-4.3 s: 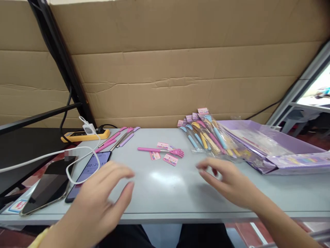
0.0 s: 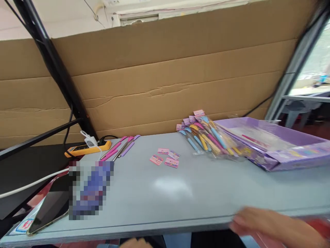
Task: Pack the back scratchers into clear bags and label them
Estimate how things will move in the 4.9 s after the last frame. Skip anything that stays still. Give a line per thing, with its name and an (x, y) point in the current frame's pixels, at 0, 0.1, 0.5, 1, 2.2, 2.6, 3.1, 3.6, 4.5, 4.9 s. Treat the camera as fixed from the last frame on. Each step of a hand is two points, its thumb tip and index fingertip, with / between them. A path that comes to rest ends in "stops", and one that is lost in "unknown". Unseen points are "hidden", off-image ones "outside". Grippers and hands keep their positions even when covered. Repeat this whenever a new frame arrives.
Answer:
pink telescopic back scratcher: hidden (169, 204) (162, 145) (164, 144) (167, 152) (168, 156) (169, 155) (170, 151) (177, 135) (178, 134)

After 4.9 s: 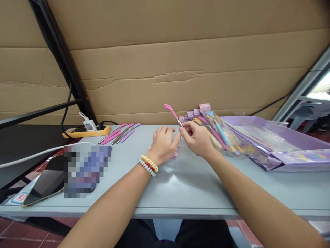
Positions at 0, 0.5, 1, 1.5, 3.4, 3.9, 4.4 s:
pink telescopic back scratcher: (182, 125) (185, 125) (181, 130) (180, 131) (166, 136) stops
clear plastic bag: hidden hidden hidden hidden hidden (264, 136) (276, 128)
left hand: (179, 135)/(176, 133) (174, 140)/(177, 141) (173, 138)/(173, 139) (175, 136)/(175, 139) (165, 139)/(162, 143) stops
right hand: (181, 129)/(182, 130) (180, 125)/(182, 128) (176, 131)/(181, 137) (175, 133)/(181, 142) (229, 106)/(227, 109) (280, 138)/(268, 139) (284, 126)/(279, 124)

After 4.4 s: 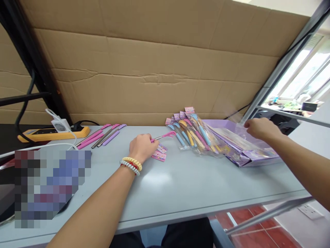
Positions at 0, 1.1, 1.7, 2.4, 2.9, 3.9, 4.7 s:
pink telescopic back scratcher: (155, 139) (153, 125) (181, 126) (172, 137) (171, 138) (179, 123) (177, 124)
clear plastic bag: (243, 131) (157, 146) (158, 147) (146, 144) (147, 143) (148, 125) (153, 115)
left hand: (153, 142)/(152, 146) (151, 129)/(151, 131) (155, 132)/(157, 130) (129, 138)/(122, 135) (128, 139)/(123, 130) (126, 124)/(127, 124) (140, 122)/(137, 123)
right hand: (249, 129)/(245, 127) (163, 147)/(156, 138) (176, 128)/(175, 120) (165, 146)/(167, 142) (164, 156)/(166, 145) (166, 136)/(170, 129) (166, 133)/(168, 129)

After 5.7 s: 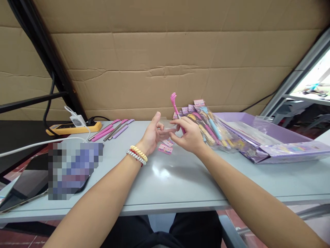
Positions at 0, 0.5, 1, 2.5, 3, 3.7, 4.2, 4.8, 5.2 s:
pink telescopic back scratcher: (180, 121) (182, 120) (180, 127) (172, 127) (175, 127) (174, 127) stops
clear plastic bag: (166, 129) (165, 109) (145, 100) (128, 105) (131, 109) (136, 113) (143, 113) (149, 114) (145, 114)
left hand: (160, 111)/(162, 129) (172, 129)/(162, 127) (161, 117)/(153, 116) (146, 112)/(144, 113) (139, 110)/(142, 114) (147, 110)/(147, 113) (144, 109)/(144, 113) (155, 111)/(154, 116) (148, 111)/(148, 115)
right hand: (173, 132)/(170, 125) (172, 130)/(172, 122) (171, 132)/(171, 122) (170, 130)/(168, 128) (172, 128)/(169, 126) (171, 128)/(169, 128) (172, 129)/(168, 128) (170, 130)/(172, 133) (170, 130)/(171, 133)

